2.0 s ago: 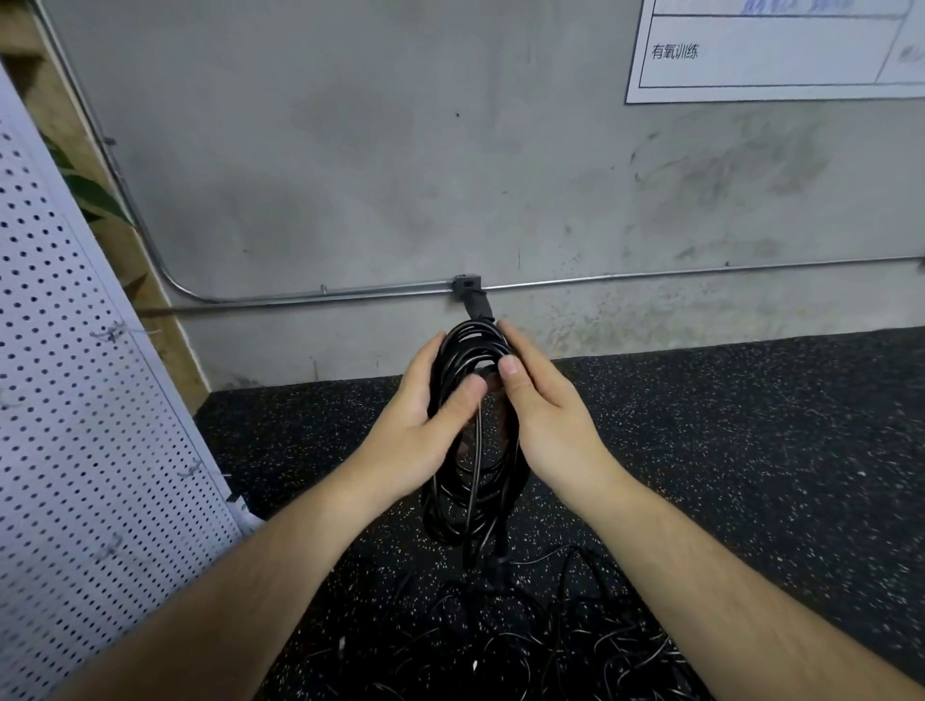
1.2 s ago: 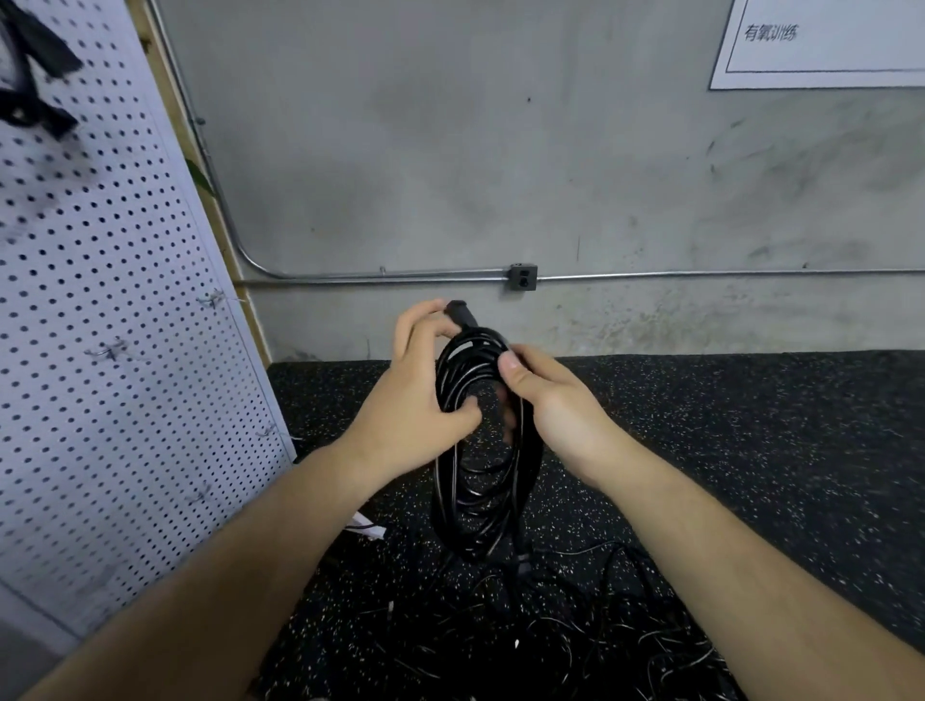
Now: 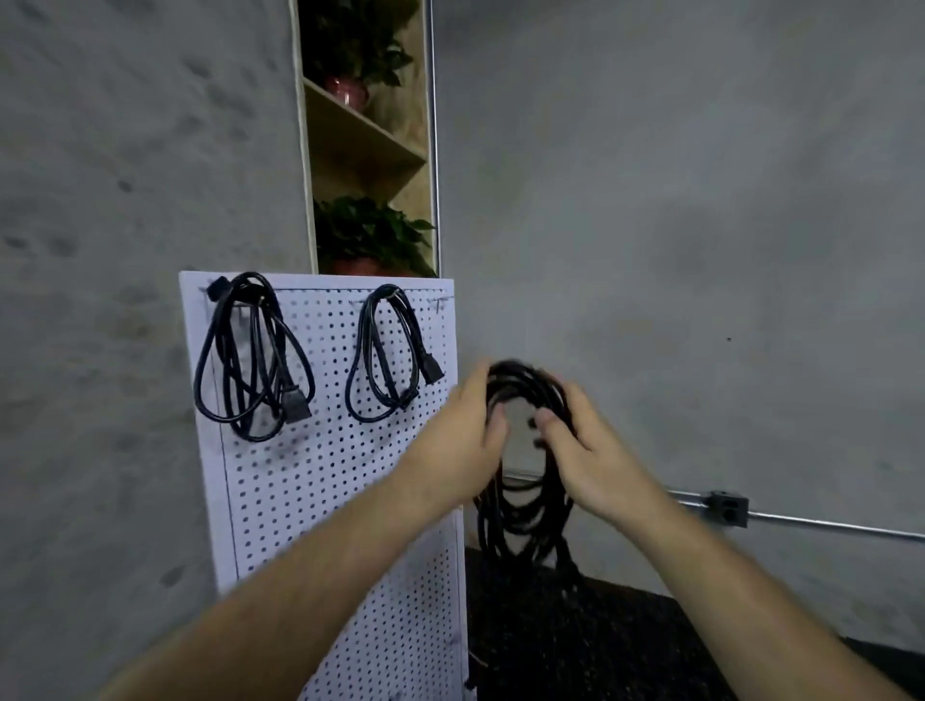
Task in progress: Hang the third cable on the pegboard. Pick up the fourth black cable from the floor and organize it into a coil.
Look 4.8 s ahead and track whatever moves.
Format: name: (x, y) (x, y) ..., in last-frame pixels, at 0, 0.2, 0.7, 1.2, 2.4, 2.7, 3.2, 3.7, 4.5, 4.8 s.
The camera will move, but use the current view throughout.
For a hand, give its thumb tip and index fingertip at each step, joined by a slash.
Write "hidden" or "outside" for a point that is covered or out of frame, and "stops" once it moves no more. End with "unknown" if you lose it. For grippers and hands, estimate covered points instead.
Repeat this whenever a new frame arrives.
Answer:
thick coil of black power cable: (523, 470) (499, 355) (462, 330) (467, 323) hidden hidden hidden hidden hidden (489, 383)
left hand: (503, 403)/(508, 365) (482, 297)/(484, 266) (444, 288)/(450, 264) (455, 349)/(447, 280) outside outside outside outside outside outside
right hand: (533, 401)/(528, 373) (517, 303)/(503, 283) (476, 291)/(464, 266) (474, 321)/(471, 286) outside outside outside outside outside (888, 580)/(876, 629)

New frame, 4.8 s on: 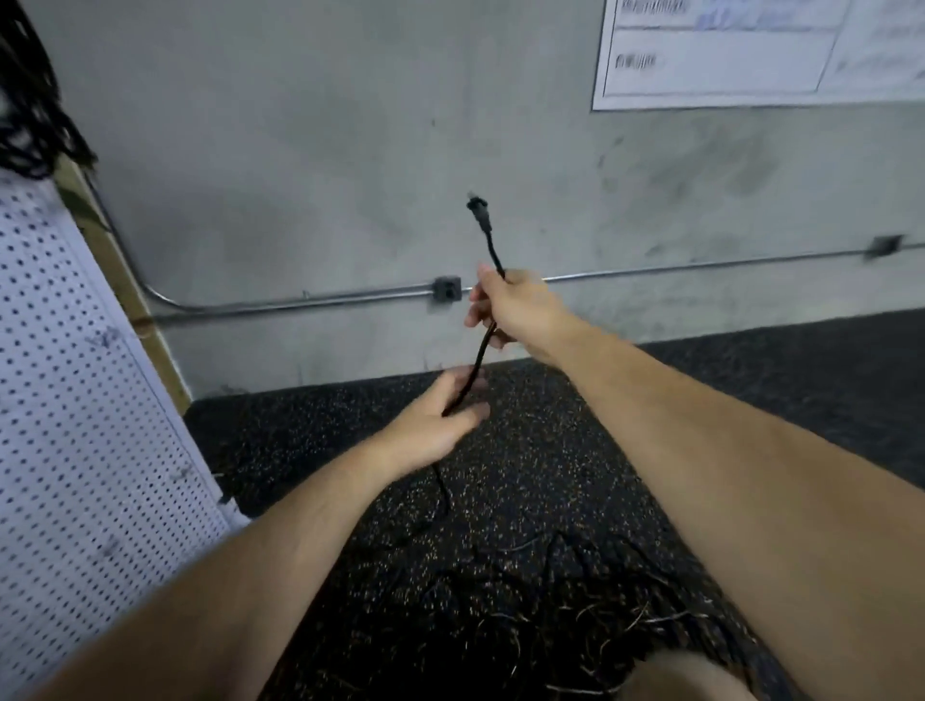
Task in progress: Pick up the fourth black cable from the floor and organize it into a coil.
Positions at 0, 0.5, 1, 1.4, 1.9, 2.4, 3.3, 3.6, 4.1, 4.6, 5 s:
shorter black power cable with plug: (468, 383) (383, 353) (422, 349) (410, 359) (424, 404) (419, 403) (428, 441) (428, 418) (409, 389) (409, 397) (357, 366)
left hand: (489, 401)/(487, 379) (382, 363)/(402, 367) (411, 390)/(419, 401) (409, 379)/(422, 384) (379, 323)/(396, 345) (406, 364)/(384, 326) (444, 395)/(461, 411) (403, 369)/(415, 395) (382, 353)/(401, 371) (359, 321)/(361, 345) (282, 290)/(294, 313)
right hand: (484, 263)/(475, 301) (462, 310)/(447, 342) (512, 311)/(496, 326) (504, 360)/(495, 352) (481, 401)/(444, 391) (463, 405)/(438, 397) (442, 399)/(442, 410) (447, 390)/(453, 407) (438, 360)/(422, 357) (448, 390)/(439, 407) (430, 445)/(427, 474)

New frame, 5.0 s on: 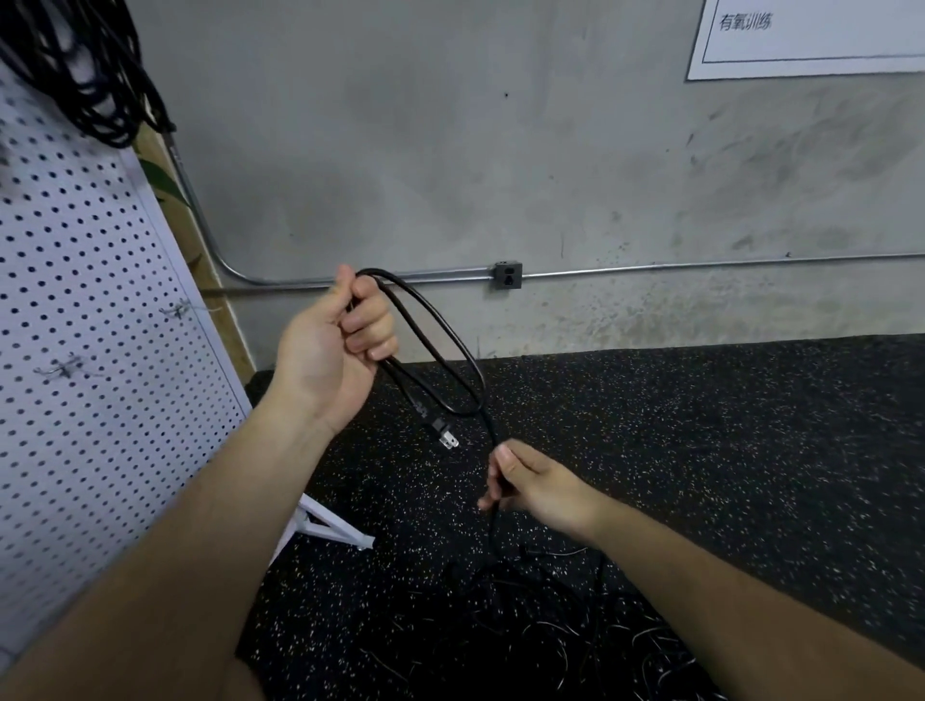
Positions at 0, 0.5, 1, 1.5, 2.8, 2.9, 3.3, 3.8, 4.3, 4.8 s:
shorter black power cable with plug: (426, 358) (355, 332) (443, 393) (495, 410) (443, 406) (438, 399) (452, 394) (399, 371) (481, 434) (478, 410)
left hand: (351, 270)/(363, 297) (280, 262)/(310, 289) (450, 338)/(474, 364) (462, 315)/(455, 356) (425, 297)/(441, 328) (404, 286)/(437, 315) (421, 308)/(449, 324) (356, 288)/(384, 298) (509, 376)/(522, 409) (440, 307)/(455, 342)
right hand: (495, 448)/(491, 479) (532, 477)/(531, 481) (506, 388)/(513, 391) (550, 349)/(552, 385) (443, 472)/(453, 431) (446, 460)/(451, 432) (467, 441)/(476, 461) (509, 531)/(505, 527) (483, 423)/(533, 435) (583, 396)/(564, 417)

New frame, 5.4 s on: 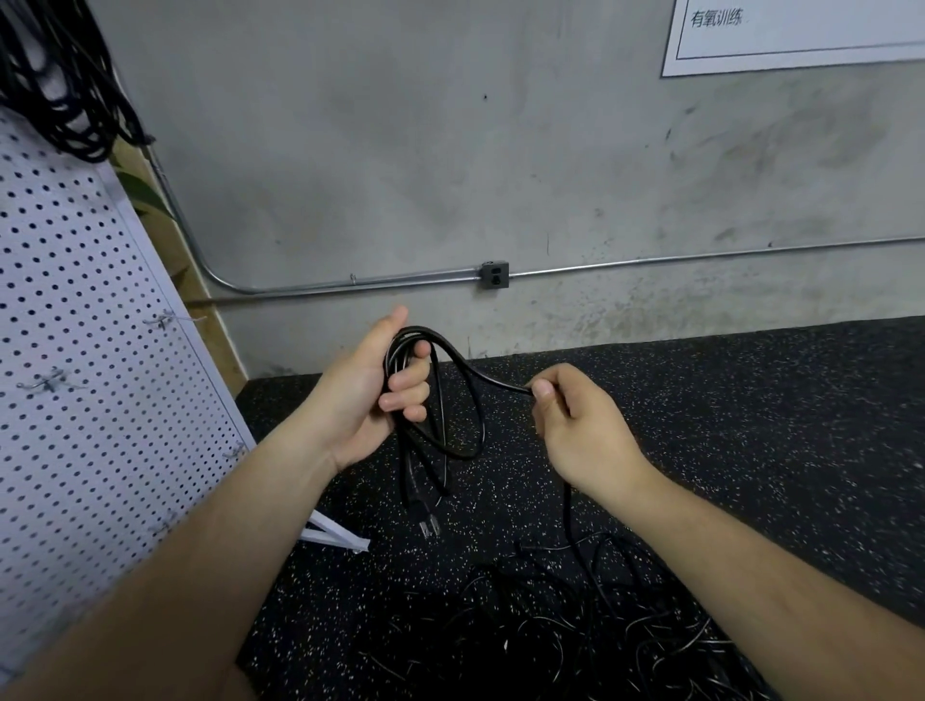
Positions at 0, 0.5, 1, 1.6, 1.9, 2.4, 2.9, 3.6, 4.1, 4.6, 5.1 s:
shorter black power cable with plug: (437, 405) (454, 413) (449, 402) (367, 334) (363, 337) (376, 360) (453, 412) (441, 409) (413, 388) (439, 377) (441, 386)
left hand: (409, 307)/(426, 350) (439, 317)/(454, 350) (422, 331)/(446, 356) (298, 272)/(328, 292) (314, 285)/(340, 300) (363, 303)/(384, 312) (479, 378)/(479, 404) (423, 323)/(421, 352) (372, 297)/(379, 323) (368, 295)/(412, 324) (379, 304)/(406, 344)
right hand: (538, 383)/(529, 400) (452, 458)/(450, 417) (475, 436)/(473, 426) (482, 485)/(492, 484) (483, 423)/(488, 444) (518, 482)/(491, 447) (464, 408)/(506, 371) (531, 430)/(538, 409) (481, 459)/(490, 499) (467, 377)/(515, 444) (462, 406)/(503, 443)

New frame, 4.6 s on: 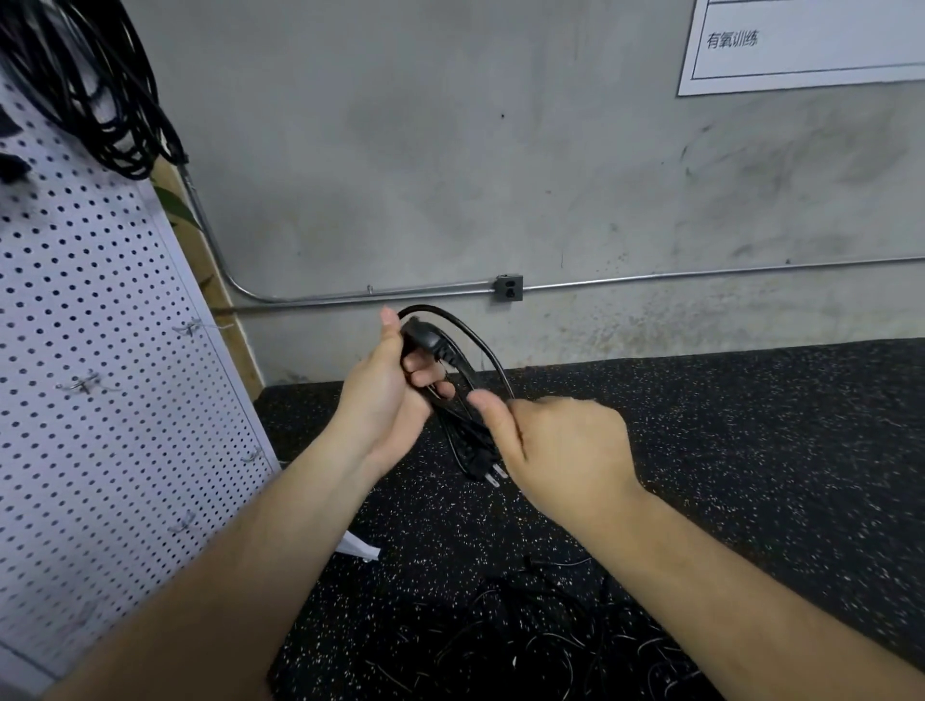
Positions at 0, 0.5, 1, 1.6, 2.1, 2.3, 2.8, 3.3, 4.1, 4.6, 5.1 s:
shorter black power cable with plug: (455, 387) (457, 396) (469, 388) (488, 463) (471, 492) (466, 502) (498, 425) (464, 447) (437, 446) (426, 474) (408, 436)
left hand: (389, 308)/(430, 336) (398, 316)/(423, 355) (420, 309)/(465, 354) (513, 417)/(502, 411) (537, 459)/(504, 395) (538, 476)/(499, 398) (480, 430)/(472, 420) (461, 432)/(469, 415) (420, 355)/(412, 418) (400, 341)/(428, 410) (400, 384)/(386, 413)
right hand: (483, 389)/(528, 455) (477, 416)/(516, 454) (465, 425)/(489, 447) (492, 442)/(479, 414) (501, 414)/(486, 397) (478, 426)/(486, 424) (540, 365)/(532, 395) (464, 446)/(472, 422) (433, 363)/(452, 414) (442, 355)/(431, 399) (392, 400)/(404, 401)

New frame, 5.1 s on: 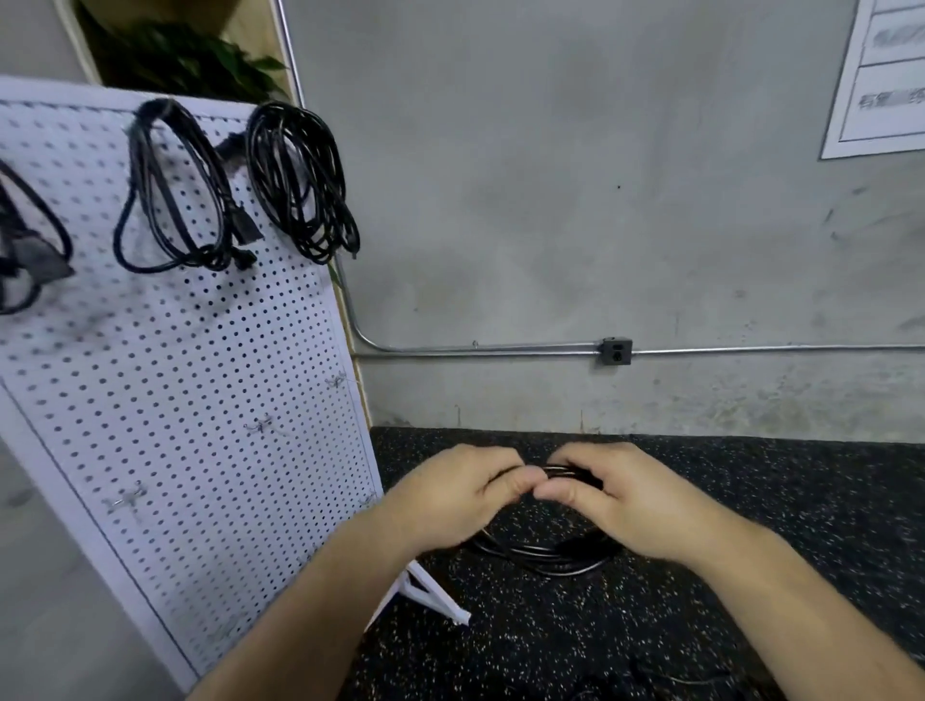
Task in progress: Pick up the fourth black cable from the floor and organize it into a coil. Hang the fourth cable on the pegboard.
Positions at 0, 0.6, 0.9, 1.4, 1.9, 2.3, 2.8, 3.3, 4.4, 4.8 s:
shorter black power cable with plug: (546, 523) (317, 556) (206, 578) (180, 508) (202, 525) (197, 527) (196, 532) (196, 532) (196, 532) hidden
left hand: (543, 471)/(519, 493) (260, 515)/(277, 512) (75, 585)/(95, 559) (62, 510)/(49, 501) (108, 535)/(102, 513) (113, 548)/(83, 509) (109, 569)/(59, 511) (111, 578)/(58, 517) outside/(572, 662) outside
right hand: (538, 488)/(541, 485) (260, 539)/(265, 498) (118, 557)/(145, 546) (138, 477)/(132, 468) (172, 503)/(150, 481) (163, 511)/(163, 472) (177, 539)/(178, 483) (158, 561)/(176, 497) outside/(582, 676) outside

